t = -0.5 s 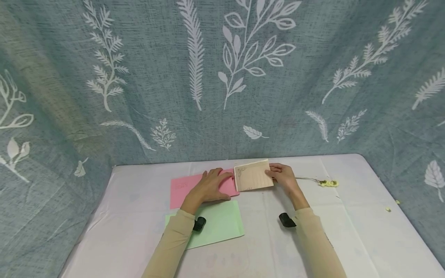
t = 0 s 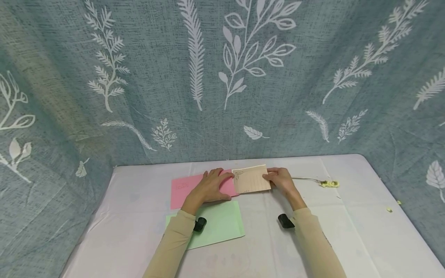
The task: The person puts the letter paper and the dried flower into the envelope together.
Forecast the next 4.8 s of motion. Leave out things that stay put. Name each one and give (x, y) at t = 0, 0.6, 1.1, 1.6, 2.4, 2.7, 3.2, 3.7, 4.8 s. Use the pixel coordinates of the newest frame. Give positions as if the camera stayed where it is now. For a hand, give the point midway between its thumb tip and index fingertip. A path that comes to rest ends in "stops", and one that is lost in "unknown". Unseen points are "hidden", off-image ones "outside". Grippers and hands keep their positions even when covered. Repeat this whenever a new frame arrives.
beige letter paper: (251, 179) (248, 181) (245, 182) (243, 182) (241, 183) (240, 184) (239, 184) hidden hidden
right hand: (255, 171) (252, 173) (246, 176) (243, 177) (237, 179) (235, 180) (232, 180) (228, 182) (255, 174)

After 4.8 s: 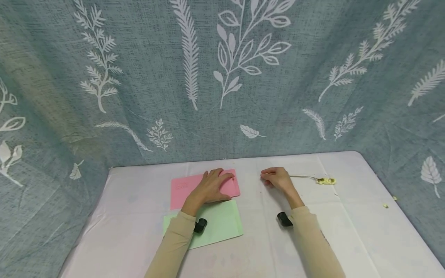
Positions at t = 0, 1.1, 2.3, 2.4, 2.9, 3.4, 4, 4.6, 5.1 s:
yellow dried flower with stem: (318, 180) (318, 180) (312, 179) (312, 179) (312, 181) (308, 179) (298, 176) (283, 178) (268, 176)
right hand: (253, 173) (310, 169) (313, 175) (312, 176) (309, 178) (308, 176) (299, 172) (284, 171) (269, 169)

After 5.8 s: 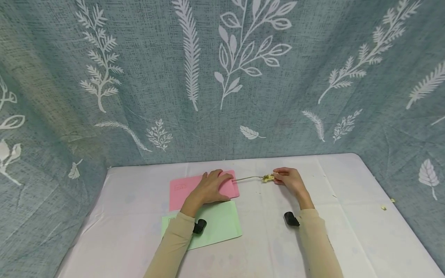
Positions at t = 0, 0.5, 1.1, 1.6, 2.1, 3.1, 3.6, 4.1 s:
yellow dried flower with stem: (262, 178) (256, 178) (249, 179) (243, 180) (239, 183) (235, 183) (234, 183) hidden
right hand: (264, 172) (258, 172) (251, 173) (245, 174) (239, 175) (231, 176) (227, 178) (225, 176)

